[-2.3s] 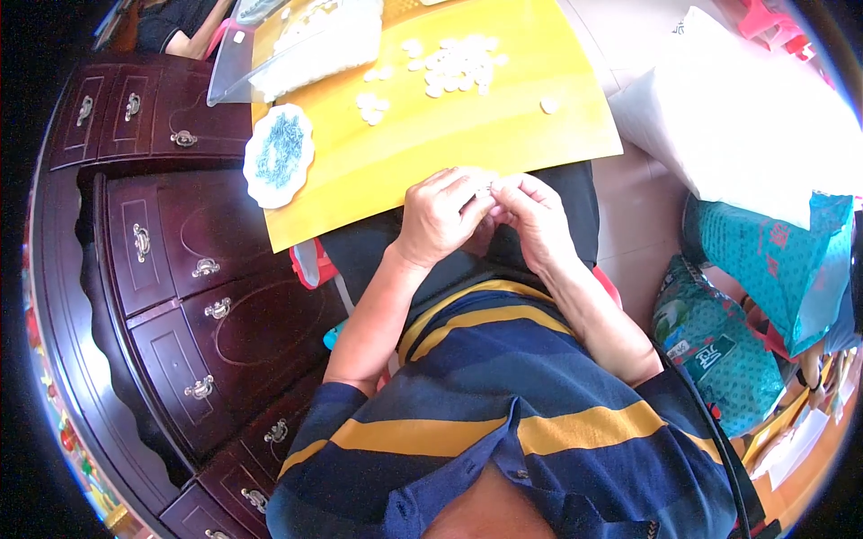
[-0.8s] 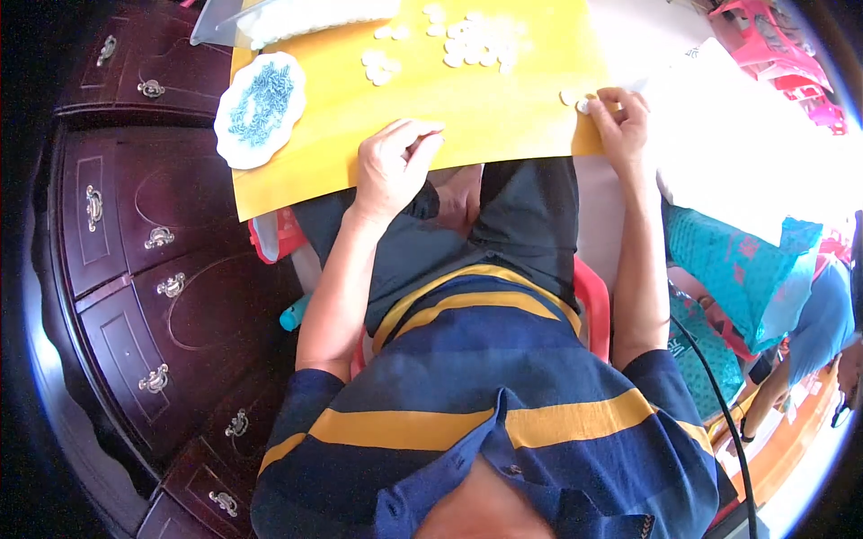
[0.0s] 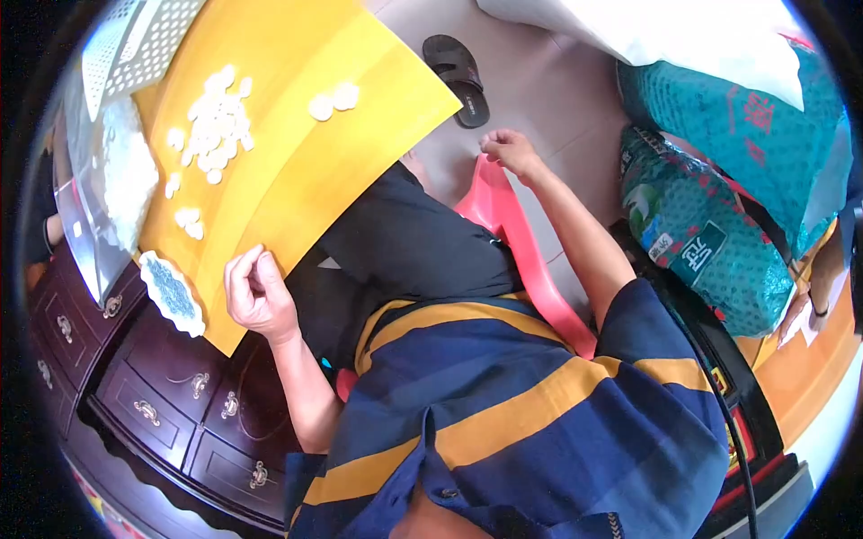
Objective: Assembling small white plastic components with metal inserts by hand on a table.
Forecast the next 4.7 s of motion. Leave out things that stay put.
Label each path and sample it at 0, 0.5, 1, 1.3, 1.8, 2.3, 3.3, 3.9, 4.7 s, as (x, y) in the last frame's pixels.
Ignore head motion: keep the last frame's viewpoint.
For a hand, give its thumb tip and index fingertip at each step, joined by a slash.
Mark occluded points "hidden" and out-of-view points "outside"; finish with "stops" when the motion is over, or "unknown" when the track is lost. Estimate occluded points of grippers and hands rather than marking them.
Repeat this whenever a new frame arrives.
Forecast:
bunch of white plastic shells: hidden hidden hidden hidden hidden hidden (239, 184) (240, 201) (239, 208)
left hand: (261, 254)/(258, 250) (259, 254)/(256, 252) (258, 264)/(255, 260) (262, 323)/(260, 319) (298, 321)/(296, 318) (262, 327)/(257, 324) (181, 274)/(166, 267) (177, 277)/(172, 275) (175, 278)/(171, 276)
right hand: (480, 144)/(479, 143) (472, 140)/(471, 139) (497, 94)/(493, 91) (532, 88)/(523, 82) (531, 107)/(525, 100) (476, 111)/(474, 92) (264, 239)/(229, 208) (268, 219)/(228, 181) (261, 216)/(231, 181)

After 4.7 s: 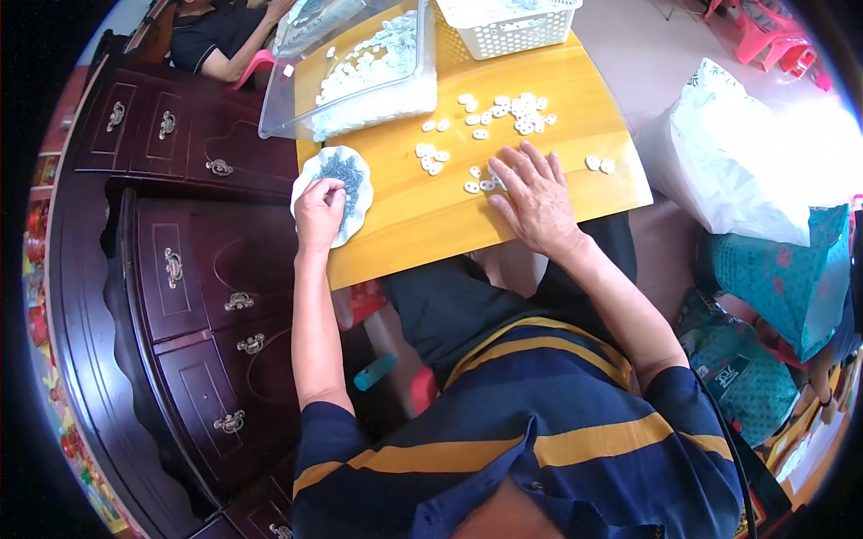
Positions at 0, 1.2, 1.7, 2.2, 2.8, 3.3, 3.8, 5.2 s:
pinch of metal inserts: (333, 190) (495, 133) (497, 149) stops
left hand: (341, 191)/(340, 186) (493, 141)/(493, 135) (484, 144)/(487, 137) (454, 163)/(450, 154) (471, 138)/(462, 138) (452, 178)/(458, 170) (448, 203)/(456, 181) (507, 226)/(513, 205)
right hand: (498, 198)/(498, 160) (505, 194)/(512, 157) (535, 176)/(542, 144) (537, 174)/(540, 144) (538, 177)/(540, 150) (537, 171)/(540, 144) (551, 212)/(544, 193) (513, 199)/(503, 209)

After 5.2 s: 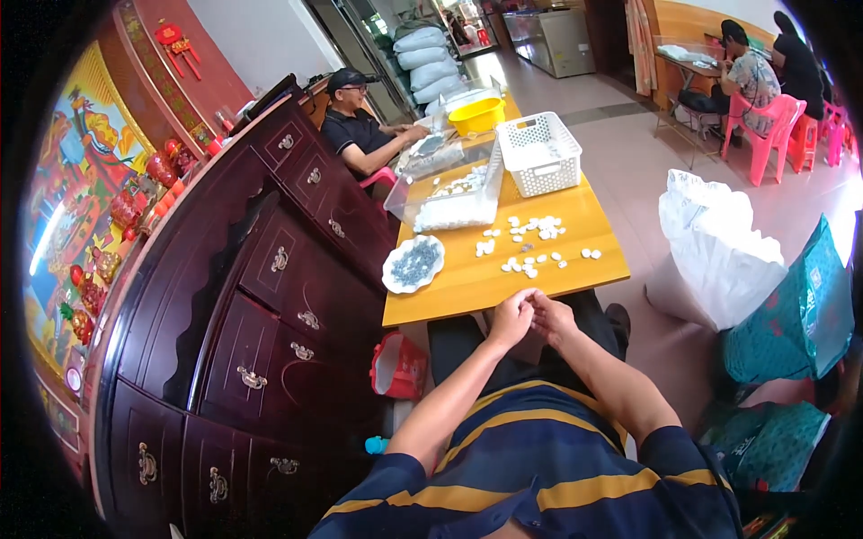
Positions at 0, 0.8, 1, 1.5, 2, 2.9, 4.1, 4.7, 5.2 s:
left hand: (529, 303)/(536, 290) (524, 322)/(528, 320) (528, 332)/(529, 330) (524, 328)/(522, 327) (518, 326)/(520, 327) (522, 329)/(526, 332) (519, 328)/(519, 327) stops
right hand: (538, 291)/(530, 299) (527, 329)/(531, 336) (535, 329)/(535, 335) (533, 324)/(533, 331) (528, 325)/(528, 332) (529, 332)/(524, 337) (532, 323)/(529, 321) stops

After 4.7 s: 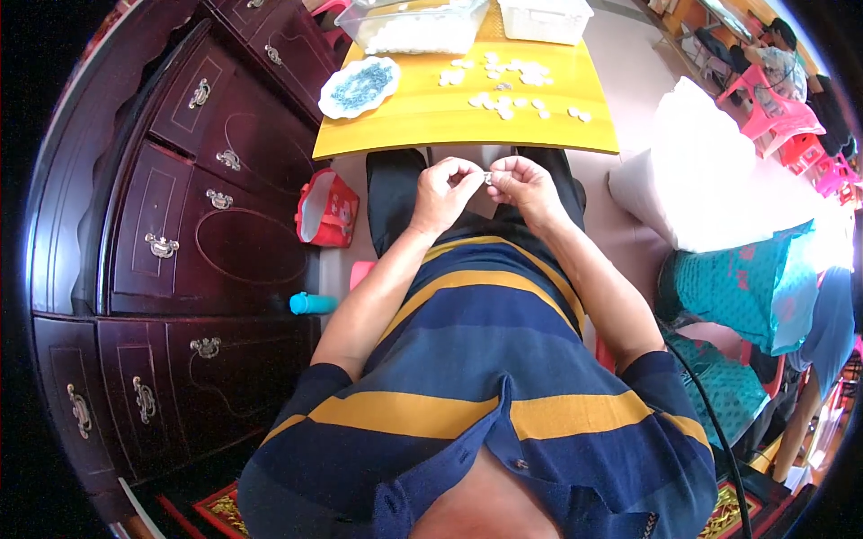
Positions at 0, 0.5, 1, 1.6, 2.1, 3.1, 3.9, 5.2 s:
white oval plastic component: (488, 178) (487, 179) (488, 181) (492, 183) (502, 186) (502, 181) (503, 178) (509, 172)
white plastic shell with holes: hidden hidden hidden hidden (465, 103) (478, 126) (497, 168) (507, 170)
left hand: (478, 176)/(476, 174) (476, 176)/(476, 175) (480, 179)/(479, 177) (466, 172)/(469, 163) (468, 107)/(466, 101) (474, 136)/(478, 126) (493, 175)/(502, 161) (510, 175)/(515, 158)
right hand: (493, 174)/(492, 170) (493, 175)/(491, 170) (492, 178)/(491, 173) (497, 179)/(494, 175) (506, 182)/(501, 180) (508, 178)/(504, 178) (509, 174)/(503, 174) (519, 170)/(509, 172)

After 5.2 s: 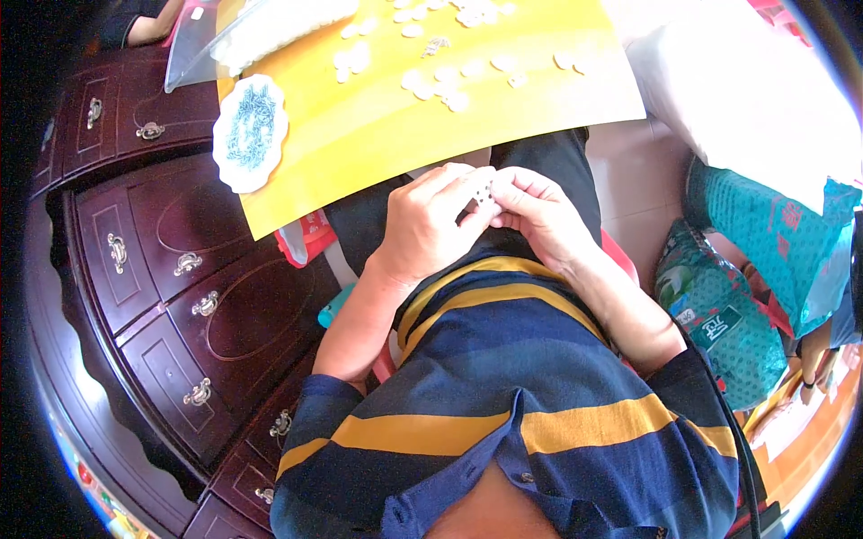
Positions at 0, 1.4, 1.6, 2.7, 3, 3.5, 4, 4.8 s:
white oval plastic component: (487, 194) (499, 194) (496, 190) (581, 88) (579, 86) (574, 84) stops
small white plastic part: (516, 81) (516, 81) (516, 81) (516, 81) (516, 81) (503, 83) (527, 119) (517, 126)
left hand: (489, 200)/(490, 176) (488, 190)/(492, 175) (489, 190)/(493, 175) (428, 189)/(427, 175) (400, 192)/(396, 180) (273, 158)/(269, 152) (272, 143)/(268, 143) (423, 63)/(417, 56)
right hand: (500, 184)/(486, 188) (503, 189)/(495, 188) (505, 189)/(497, 188) (603, 79)/(612, 82) (556, 79)/(557, 66) (521, 82)/(535, 85) (536, 122)/(546, 129) (524, 131)/(523, 125)

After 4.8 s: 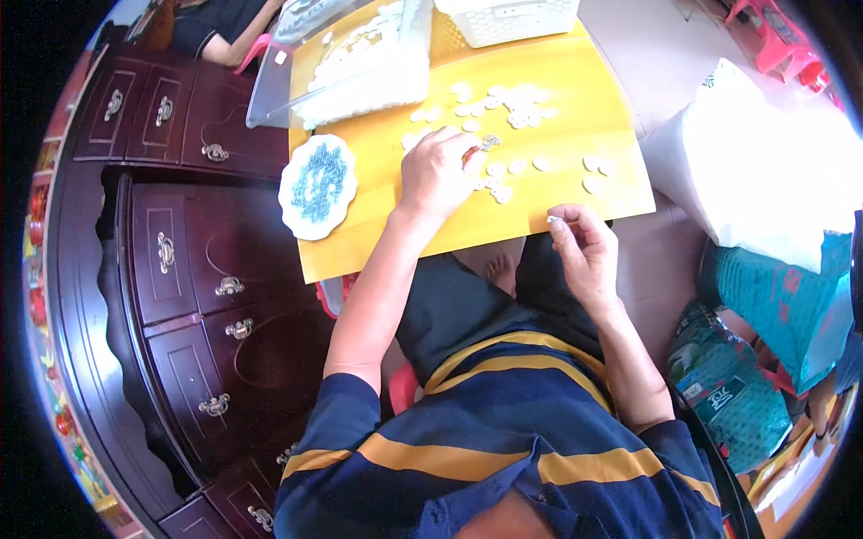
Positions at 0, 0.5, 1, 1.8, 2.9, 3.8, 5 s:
left hand: (480, 155)/(475, 149) (477, 148)/(471, 150) (496, 169)/(496, 173) (527, 234)/(529, 235) (471, 232)/(471, 237) (472, 231)/(472, 236) (511, 234)/(509, 237)
right hand: (556, 223)/(556, 218) (544, 231)/(539, 229) (541, 230)/(534, 233) (544, 236)/(537, 244) (513, 158)/(519, 156) (549, 235)/(552, 234) (556, 234)/(550, 232)

